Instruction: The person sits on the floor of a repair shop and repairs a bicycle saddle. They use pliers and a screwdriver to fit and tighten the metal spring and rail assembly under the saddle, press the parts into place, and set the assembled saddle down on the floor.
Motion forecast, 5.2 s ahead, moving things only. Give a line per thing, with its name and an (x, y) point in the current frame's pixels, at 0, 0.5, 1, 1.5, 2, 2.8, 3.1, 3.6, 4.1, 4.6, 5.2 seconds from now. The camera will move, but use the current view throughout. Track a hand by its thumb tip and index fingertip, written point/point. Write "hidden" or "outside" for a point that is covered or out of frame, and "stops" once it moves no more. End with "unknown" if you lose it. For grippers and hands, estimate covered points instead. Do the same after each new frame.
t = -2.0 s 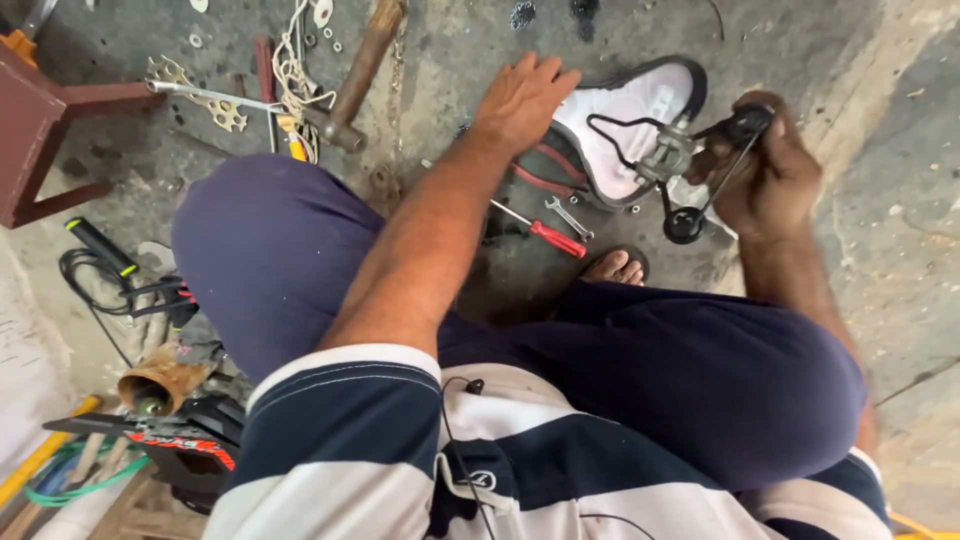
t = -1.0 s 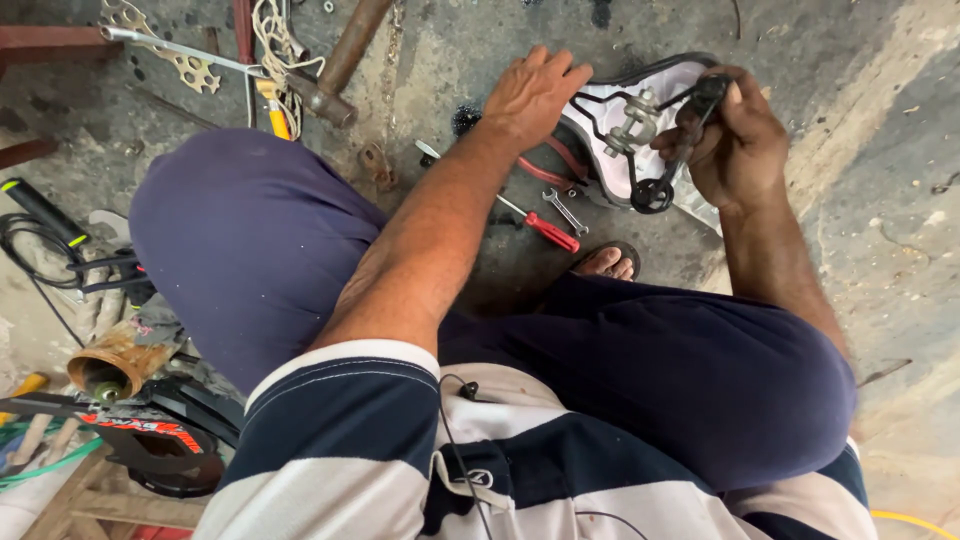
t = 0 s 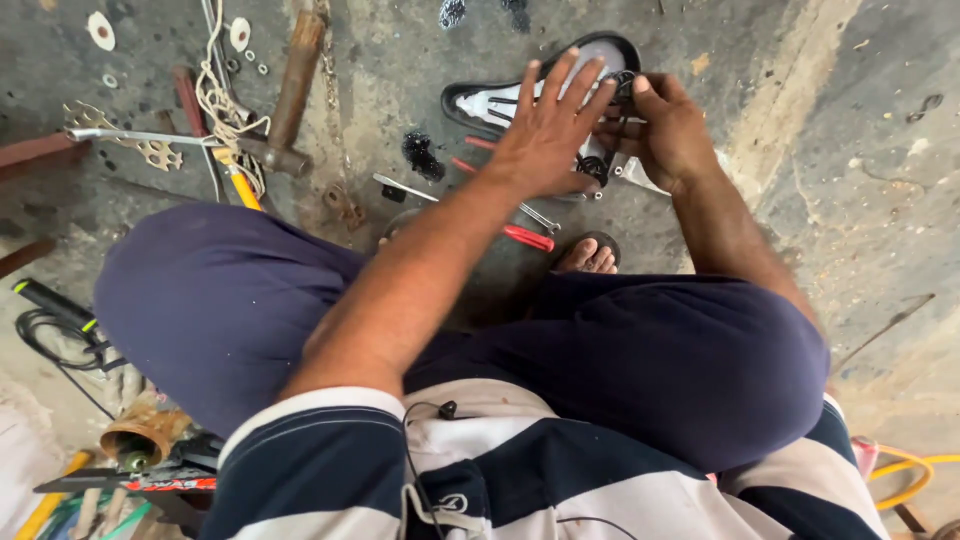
black bicycle saddle shell with white underside: (562, 108) (566, 110) (560, 108) (559, 108) (552, 111) (554, 117) (556, 112) (538, 106) (540, 104) (536, 112) (533, 110)
metal saddle spring and rail assembly: (588, 120) (573, 111) (576, 113) (573, 118) (565, 125) (575, 122) (573, 121) (556, 118) (553, 114) stops
left hand: (595, 186)/(607, 79) (553, 144)/(579, 86) (555, 145)/(578, 83) (547, 149)/(575, 89) (538, 151)/(567, 94) (539, 145)/(570, 99) (538, 139)/(571, 94) (546, 64)/(568, 9) (563, 34)/(605, 0) (564, 62)/(576, 27) (558, 45)/(564, 24)
right hand: (644, 80)/(628, 79) (624, 144)/(625, 94) (590, 181)/(586, 132) (598, 179)/(583, 137) (581, 182)/(576, 156) (609, 176)/(590, 156) (619, 119)/(637, 93) (593, 108)/(617, 67) (588, 105)/(607, 58) (588, 96)/(603, 62) (583, 90)/(595, 50)

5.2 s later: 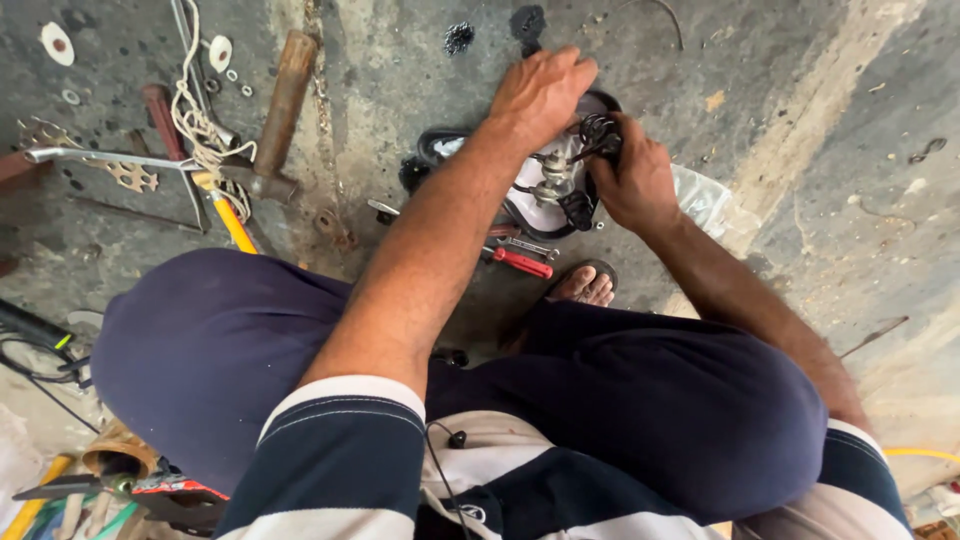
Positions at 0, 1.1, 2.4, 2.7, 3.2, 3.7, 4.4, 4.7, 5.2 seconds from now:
black bicycle saddle shell with white underside: (540, 162) (542, 222) (542, 186) (552, 178) (576, 199) (570, 205) (581, 204) (595, 208) (590, 196)
metal saddle spring and rail assembly: (559, 171) (552, 233) (569, 191) (590, 176) (609, 227) (606, 231) (608, 232) (618, 240) (611, 226)
left hand: (569, 99)/(577, 79) (558, 257)/(556, 164) (537, 252)/(509, 207) (540, 229)/(497, 171) (559, 256)/(531, 179) (546, 258)/(521, 172) (555, 248)/(527, 176) (565, 253)/(543, 178) (551, 247)/(539, 178)
right hand: (595, 155)/(610, 114) (582, 234)/(599, 191) (542, 254)/(564, 226) (562, 230)/(581, 186) (571, 282)/(569, 236) (566, 276)/(557, 232) (566, 277)/(596, 220) (568, 282)/(584, 236) (564, 260)/(580, 233)

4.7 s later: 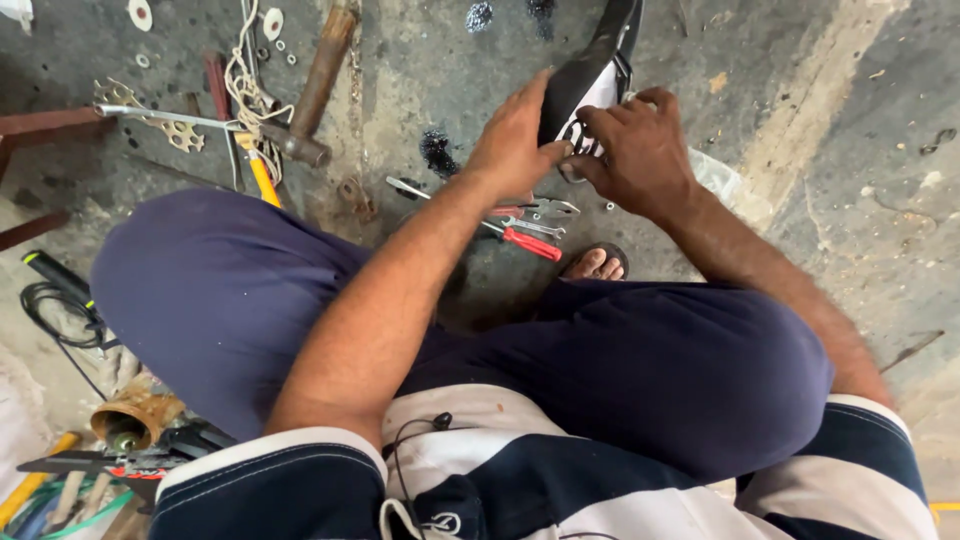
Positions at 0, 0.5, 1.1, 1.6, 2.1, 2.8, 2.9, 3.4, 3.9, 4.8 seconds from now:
black bicycle saddle shell with white underside: (593, 87) (588, 85) (568, 100) (553, 111) (555, 103) (552, 97) (553, 96) (551, 103) (550, 110) (579, 117)
metal saddle spring and rail assembly: (615, 112) (609, 110) (595, 121) (578, 125) (561, 110) (557, 104) (557, 108) (550, 116) (550, 135) (575, 127)
left hand: (566, 147)/(543, 65) (552, 148)/(540, 73) (519, 127)/(518, 67) (493, 119)/(495, 69) (505, 79)/(492, 59) (536, 126)/(493, 110) (533, 133)/(494, 120) (516, 102)/(479, 73) (544, 113)/(531, 45) (547, 78)/(543, 42)
right hand: (567, 165)/(582, 112) (564, 154)/(579, 121) (573, 179)/(591, 96) (572, 161)/(578, 88) (571, 136)/(579, 89) (575, 134)/(582, 97) (579, 148)/(591, 117) (619, 146)/(633, 134) (592, 148)/(617, 106) (616, 171)/(615, 168)

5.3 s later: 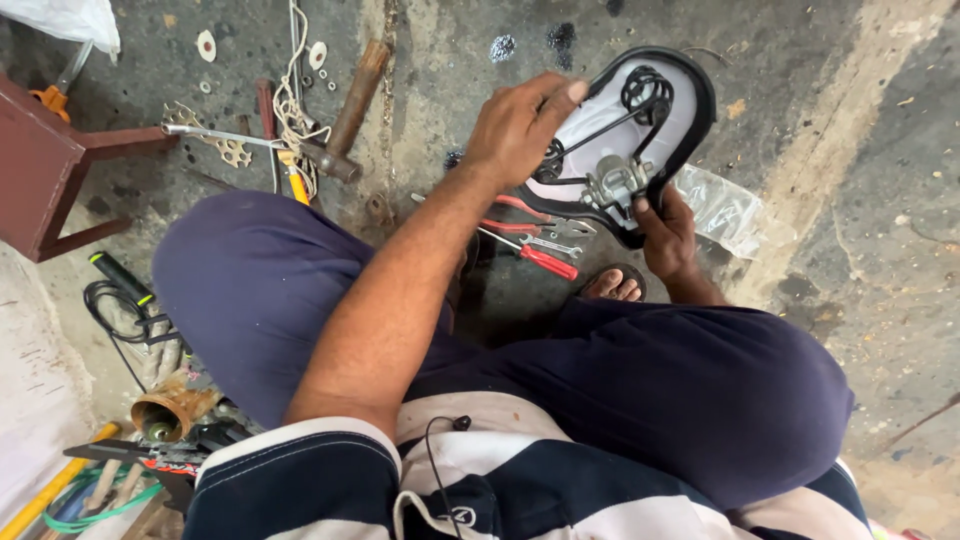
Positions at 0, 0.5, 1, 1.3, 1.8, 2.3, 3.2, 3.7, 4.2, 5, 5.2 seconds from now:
black bicycle saddle shell with white underside: (622, 147) (612, 145) (625, 120) (597, 131) (576, 126) stops
metal saddle spring and rail assembly: (612, 170) (599, 152) (599, 131) (590, 126) (458, 86) (328, 46) (300, 76) (301, 82) (310, 88) stops
red-handled screwdriver: (504, 240) (504, 240) (504, 240) (504, 240) (504, 240) (504, 240) (506, 157) (429, 135) (454, 139) (409, 132) (389, 137)
left hand: (576, 92)/(573, 90) (620, 127)/(583, 95) (611, 144)/(604, 103) (605, 133)/(588, 104) unknown
right hand: (639, 200)/(636, 201) (628, 200)/(633, 197) (623, 195)/(649, 171) (613, 221)/(643, 170) (627, 228)/(638, 197) (581, 187)/(573, 150) (543, 204)/(540, 166) (457, 168)/(455, 129) (505, 161)/(493, 126) (450, 156)/(443, 124) (455, 150)/(422, 115)

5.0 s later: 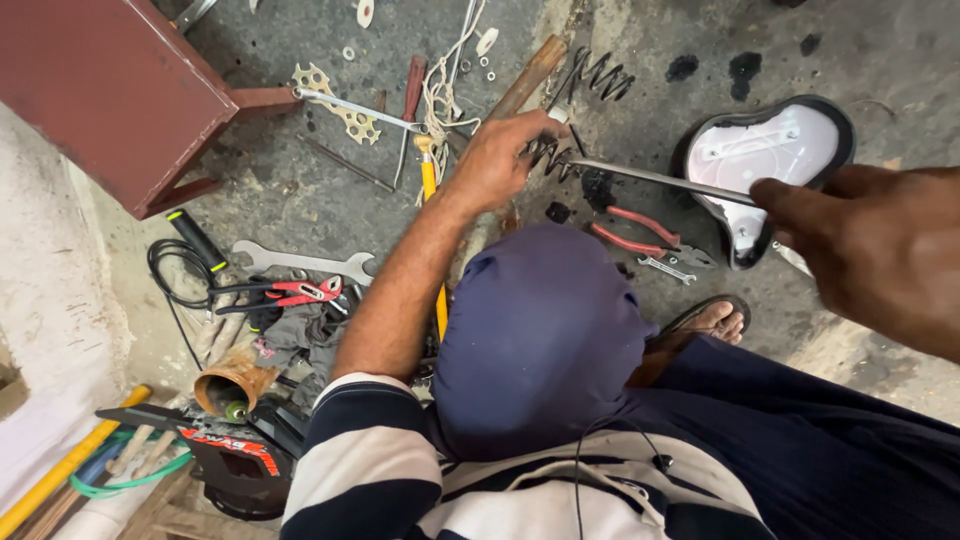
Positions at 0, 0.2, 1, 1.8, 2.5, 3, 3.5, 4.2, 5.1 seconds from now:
metal saddle spring and rail assembly: (567, 116) (568, 116) (547, 165) (573, 156) (571, 155) (573, 155) (569, 152) (564, 136) (574, 149)
red-handled screwdriver: (693, 186) (670, 188) (604, 219) (622, 231) (629, 238) (641, 242) (627, 243) (634, 205) (603, 255)
left hand: (529, 153)/(563, 130) (532, 152)/(565, 131) (587, 145)/(568, 125) (584, 118)/(566, 99) (575, 110)/(578, 127) (583, 115)/(581, 132) (568, 103)/(572, 132) (544, 76)/(560, 103) (584, 105)/(560, 134)
right hand: (784, 233)/(765, 194) (806, 232)/(745, 182) (686, 278)/(662, 223) (682, 306)/(697, 247) (705, 292)/(715, 245) (709, 309)/(709, 244) (687, 321)/(703, 251) (727, 232)/(704, 187) (660, 318)/(666, 294)

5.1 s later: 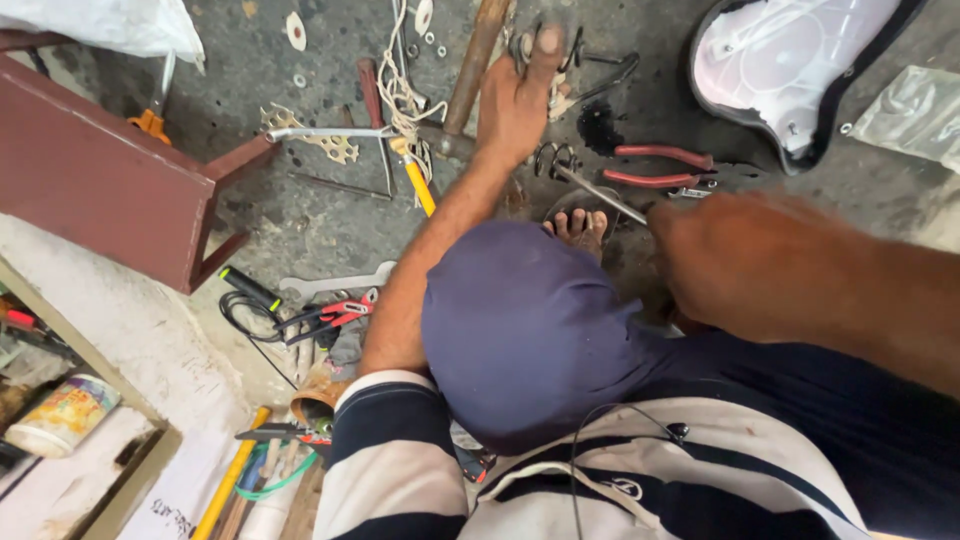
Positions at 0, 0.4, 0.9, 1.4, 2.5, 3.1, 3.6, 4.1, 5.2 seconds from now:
red-handled screwdriver: (622, 207) (614, 220) (651, 196) (669, 164) (670, 243) (657, 229) (662, 209) (755, 111) (705, 98)
left hand: (552, 46)/(545, 80) (547, 50)/(544, 88) (533, 46)/(550, 76) (532, 37)/(555, 74) (555, 45)/(557, 67) (551, 43)/(527, 68) (554, 26)/(541, 74) (527, 20)/(525, 11) (541, 30)/(545, 39)
right hand: (689, 277)/(695, 244) (673, 284)/(678, 254) (707, 280)/(724, 217) (755, 205)/(733, 153) (712, 294)/(718, 257) (710, 327)/(700, 242) (738, 314)/(728, 224) (840, 183)/(838, 128) (786, 145)/(775, 98)

